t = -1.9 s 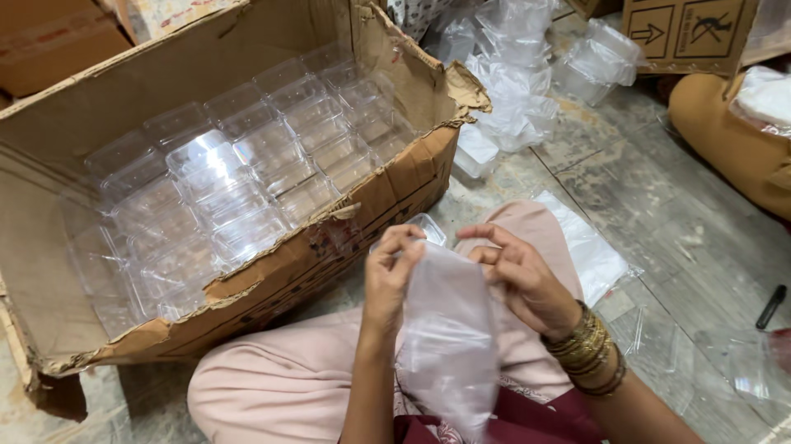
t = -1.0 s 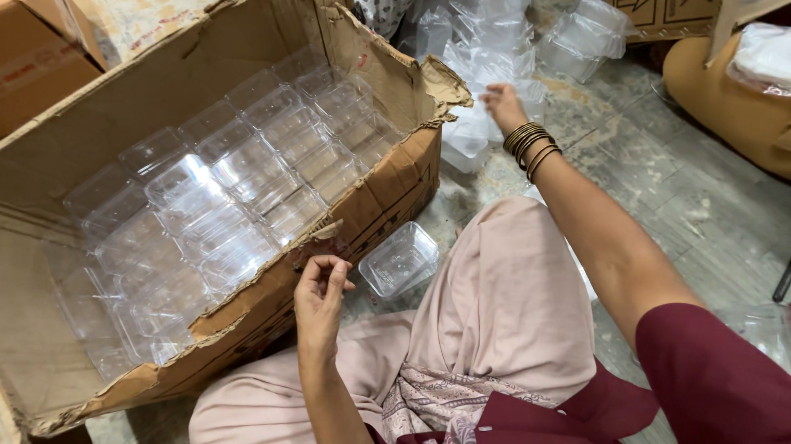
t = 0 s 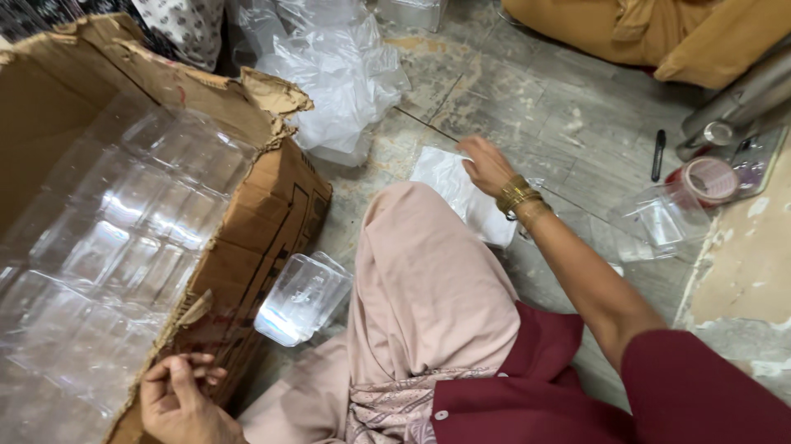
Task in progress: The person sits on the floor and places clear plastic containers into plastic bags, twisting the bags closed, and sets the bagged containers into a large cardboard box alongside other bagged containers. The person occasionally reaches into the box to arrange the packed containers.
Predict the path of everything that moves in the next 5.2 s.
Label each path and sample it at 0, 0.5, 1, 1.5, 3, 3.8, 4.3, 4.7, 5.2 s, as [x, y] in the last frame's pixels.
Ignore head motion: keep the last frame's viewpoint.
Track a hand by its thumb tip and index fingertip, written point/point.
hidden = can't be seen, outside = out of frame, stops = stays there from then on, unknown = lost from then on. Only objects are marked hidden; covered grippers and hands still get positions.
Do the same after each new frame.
bunch of thin white plastic bags: [462, 192] [462, 192] [426, 210] [429, 119] outside outside outside outside outside
left hand: [173, 360]/[181, 363] [170, 356]/[176, 358] [168, 353]/[175, 356] [214, 345]/[225, 341] [279, 324]/[274, 299] [252, 339]/[260, 332] [302, 369]/[305, 362] outside [227, 398]/[251, 383]
right hand: [463, 161]/[457, 146] [415, 162]/[410, 164] [413, 165]/[412, 164] [483, 91]/[481, 85] [376, 257]/[364, 235] [395, 255]/[398, 268] [331, 352]/[337, 351] [367, 386]/[386, 385] [316, 379]/[320, 381]

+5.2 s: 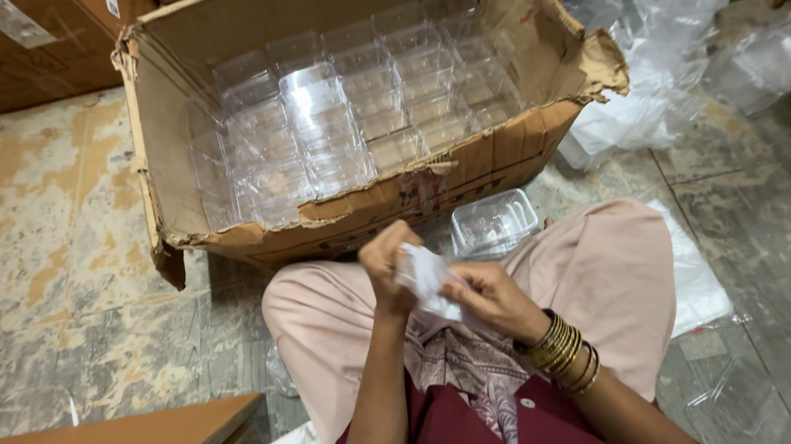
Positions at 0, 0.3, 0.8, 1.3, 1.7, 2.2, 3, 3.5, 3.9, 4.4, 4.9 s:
bunch of thin white plastic bags: [428, 281] [419, 298] [405, 315] [404, 315] [407, 269] [438, 250] [501, 316] [423, 221] [452, 218] [471, 249] [466, 254]
left hand: [404, 241]/[412, 248] [369, 236]/[383, 251] [333, 252]/[355, 255] [336, 264]/[351, 249] [341, 243]/[360, 250] [419, 228]/[424, 227] [464, 288]/[444, 216] [416, 229]/[426, 226] [447, 239]/[438, 210] [444, 232]/[445, 212] [457, 220]/[468, 223]
right hand: [445, 289]/[440, 294] [452, 321]/[472, 338] [448, 330]/[454, 339] [449, 327]/[449, 342] [473, 290]/[472, 291] [447, 266]/[441, 240] [461, 272]/[455, 267] [496, 259]/[518, 188] [485, 234]/[489, 196] [472, 254]/[498, 192] [477, 233]/[472, 248]

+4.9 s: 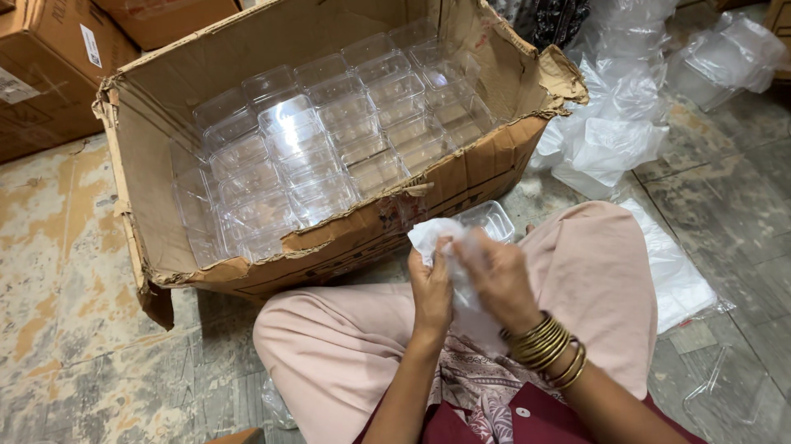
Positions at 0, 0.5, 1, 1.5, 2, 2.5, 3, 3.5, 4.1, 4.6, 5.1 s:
bunch of thin white plastic bags: [452, 269] [456, 275] [462, 274] [464, 273] [470, 279] [482, 280] [485, 282] [491, 306] [419, 263] [416, 267] [482, 272]
clear plastic container: [483, 224] [483, 224] [483, 224] [483, 224] [483, 224] [483, 224] [483, 224] [483, 224] [483, 224] [475, 225] [501, 232]
thin translucent plastic bag: hidden hidden hidden hidden hidden hidden hidden [516, 273] [494, 238] [492, 241] [499, 241]
left hand: [441, 236]/[452, 238] [437, 240]/[455, 260] [449, 233]/[455, 233] [453, 234]/[450, 242] [460, 230]/[459, 236] [481, 237]/[472, 241] [481, 243]/[475, 235] [474, 257]/[490, 258] [486, 235]/[458, 199] [486, 224]/[456, 211] [469, 210]/[474, 214]
right hand: [460, 247]/[458, 262] [455, 262]/[461, 276] [459, 263]/[471, 249] [459, 272]/[475, 257] [473, 254]/[477, 252] [495, 237]/[490, 236] [503, 239]/[498, 234] [563, 224]/[552, 231] [525, 243]/[520, 234] [514, 242]/[502, 226] [535, 228]/[519, 207]

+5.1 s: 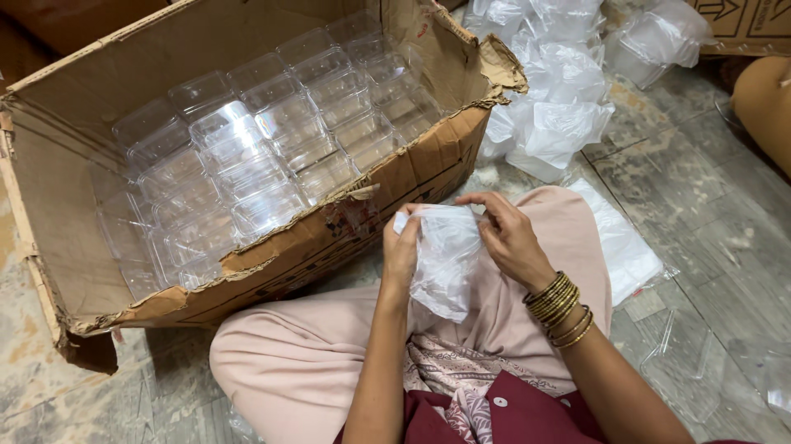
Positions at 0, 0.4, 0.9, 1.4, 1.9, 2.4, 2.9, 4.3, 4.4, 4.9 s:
bunch of thin white plastic bags: [439, 269] [432, 271] [450, 255] [443, 264] [353, 264] [393, 252] [412, 265] [431, 276] [432, 276] [450, 297]
clear plastic container: [445, 232] [449, 234] [497, 227] [549, 128] [556, 122] stops
clear plastic container: hidden hidden hidden hidden [431, 238] [427, 235] [446, 225] stops
thin translucent plastic bag: [446, 241] [452, 242] [501, 228] [552, 126] [559, 119] stops
left hand: [419, 208]/[425, 211] [419, 219]/[421, 219] [442, 229]/[444, 220] [438, 233]/[439, 236] [362, 231]/[363, 225] [384, 228]/[371, 229] [388, 217]/[398, 220] [425, 233]/[425, 238] [426, 235]/[429, 237] [438, 255]/[433, 254]
right hand: [483, 222]/[465, 202] [463, 227]/[459, 209] [548, 206]/[551, 203] [583, 79]/[596, 66] [457, 249]/[443, 205] [430, 254]/[417, 200] [438, 236]/[436, 243] [447, 237]/[443, 237] [450, 235]/[444, 236] [497, 210]/[486, 220]

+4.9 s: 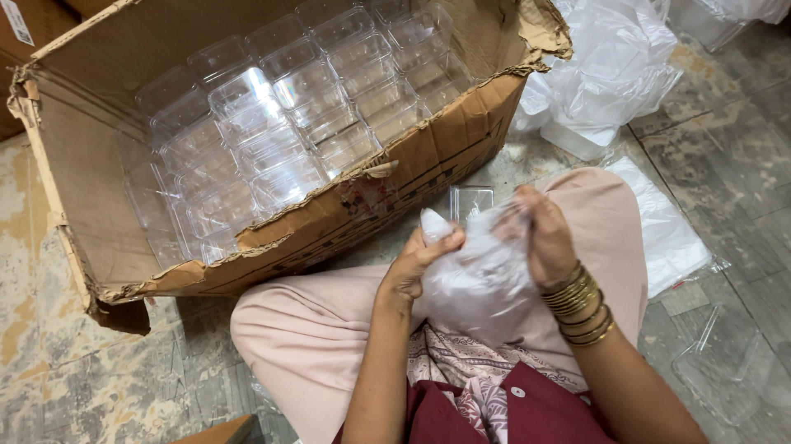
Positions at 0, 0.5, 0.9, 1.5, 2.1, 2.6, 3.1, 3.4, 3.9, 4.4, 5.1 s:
bunch of thin white plastic bags: [472, 279] [478, 291] [450, 271] [434, 269] [426, 261] [419, 263] [408, 260] [419, 256] [407, 254] [407, 249] [426, 249]
clear plastic container: [471, 207] [471, 207] [471, 207] [452, 233] [450, 226] [468, 245] [577, 104] [578, 94] [523, 166] stops
thin translucent plastic bag: [492, 261] [498, 296] [473, 257] [452, 246] [447, 233] [468, 248] [584, 104] [583, 94] [521, 166] stops
left hand: [462, 235]/[457, 233] [463, 247]/[466, 227] [440, 238]/[441, 237] [430, 215]/[426, 228] [430, 221]/[430, 219] [410, 212]/[415, 211] [381, 206]/[399, 217] [397, 215]/[404, 214] [398, 204]/[399, 206] [405, 206]/[398, 209] [422, 211]/[416, 214]
right hand: [529, 189]/[516, 199] [509, 203]/[499, 215] [504, 226]/[495, 195] [478, 215]/[463, 209] [480, 206]/[463, 190] [469, 219]/[464, 196] [649, 85]/[638, 95] [647, 44]/[633, 48] [477, 167]/[480, 162] [445, 242]/[434, 209] [442, 211]/[440, 214]

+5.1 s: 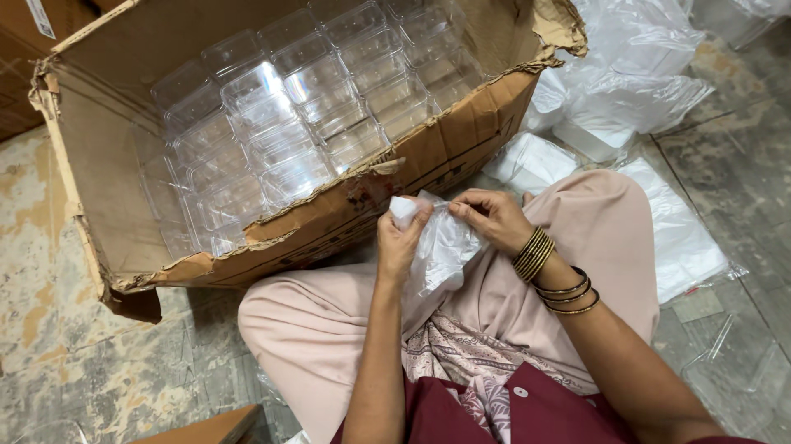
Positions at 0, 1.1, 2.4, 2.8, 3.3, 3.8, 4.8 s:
bunch of thin white plastic bags: [435, 247] [419, 271] [420, 271] [410, 279] [407, 285] [408, 288] [359, 306]
clear plastic container: [534, 165] [534, 165] [534, 165] [534, 165] [534, 165] [529, 166] [622, 97]
clear plastic container: [467, 223] [467, 223] [435, 240] [458, 243] [583, 127] [579, 106] hidden
thin translucent plastic bag: [531, 165] [531, 165] [531, 165] [531, 165] [531, 165] [528, 165] [620, 97]
thin translucent plastic bag: [452, 234] [443, 243] [434, 236] [456, 242] [582, 127] [588, 108] hidden
left hand: [432, 208]/[426, 211] [416, 235]/[417, 230] [420, 227]/[413, 221] [409, 212]/[410, 215] [405, 221]/[411, 224] [414, 221]/[409, 209] [380, 246]/[380, 236]
right hand: [453, 208]/[450, 211] [477, 229]/[469, 193] [449, 228]/[439, 219] [449, 223]/[445, 211] [650, 134]/[641, 140] [543, 156]/[529, 146] [619, 68]/[623, 43]

